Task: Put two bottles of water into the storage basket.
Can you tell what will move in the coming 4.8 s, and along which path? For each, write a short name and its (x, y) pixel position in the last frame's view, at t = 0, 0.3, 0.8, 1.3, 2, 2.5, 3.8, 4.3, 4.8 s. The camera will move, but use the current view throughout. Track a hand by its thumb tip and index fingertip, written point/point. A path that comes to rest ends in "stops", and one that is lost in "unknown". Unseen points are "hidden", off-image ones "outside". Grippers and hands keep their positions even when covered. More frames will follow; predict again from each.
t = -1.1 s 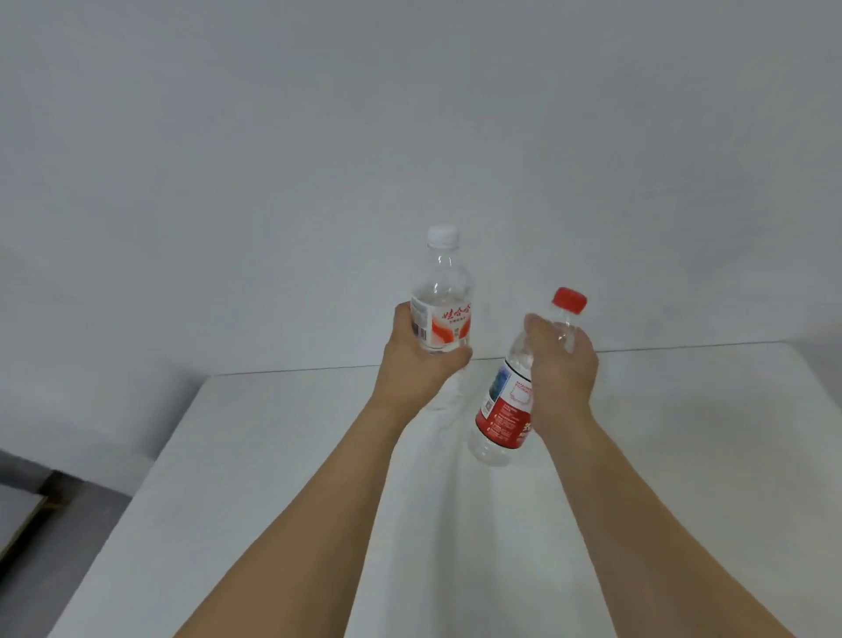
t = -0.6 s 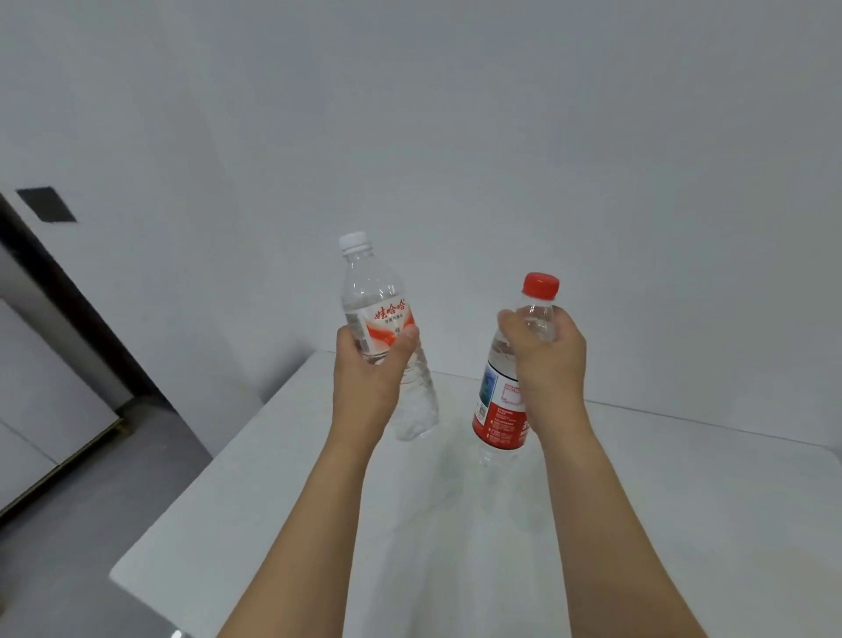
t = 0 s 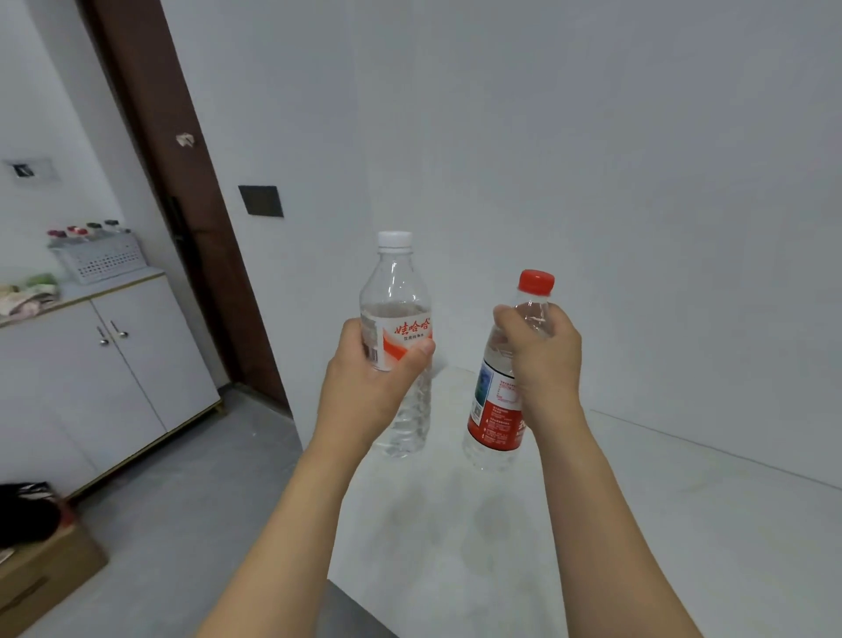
white-capped water bottle: (397, 346) (266, 334) (196, 276) (127, 266) (46, 253) (54, 226) (58, 208) (61, 208) (84, 212)
red-capped water bottle with red label: (508, 374) (380, 344) (280, 288) (208, 278) (105, 257) (102, 231) (96, 208) (106, 207) (119, 225)
left hand: (427, 340)/(393, 330) (288, 323)/(264, 321) (211, 265)/(194, 268) (137, 255)/(129, 258) (56, 245)/(48, 246) (65, 220)/(54, 221) (64, 202)/(57, 205) (66, 201)/(57, 206) (91, 209)/(78, 208)
right hand: (500, 307)/(507, 313) (359, 289)/(373, 289) (268, 249)/(280, 251) (192, 244)/(212, 246) (95, 228)/(110, 230) (92, 209)/(101, 211) (89, 193)/(96, 194) (98, 193)/(104, 192) (113, 211)/(117, 214)

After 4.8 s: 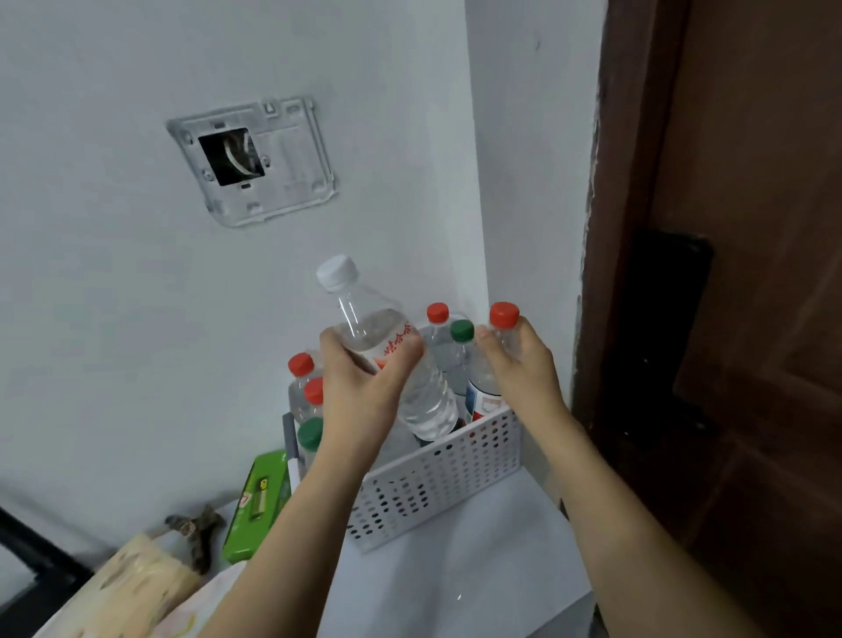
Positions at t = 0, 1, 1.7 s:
white-capped water bottle: (391, 355) (437, 424) (436, 414)
red-capped water bottle with red label: (491, 381) (480, 398) (474, 398)
left hand: (417, 343)/(374, 330) (442, 401)/(426, 383) (428, 381)/(423, 365)
right hand: (479, 325)/(483, 322) (467, 359)/(471, 355) (468, 364)/(467, 365)

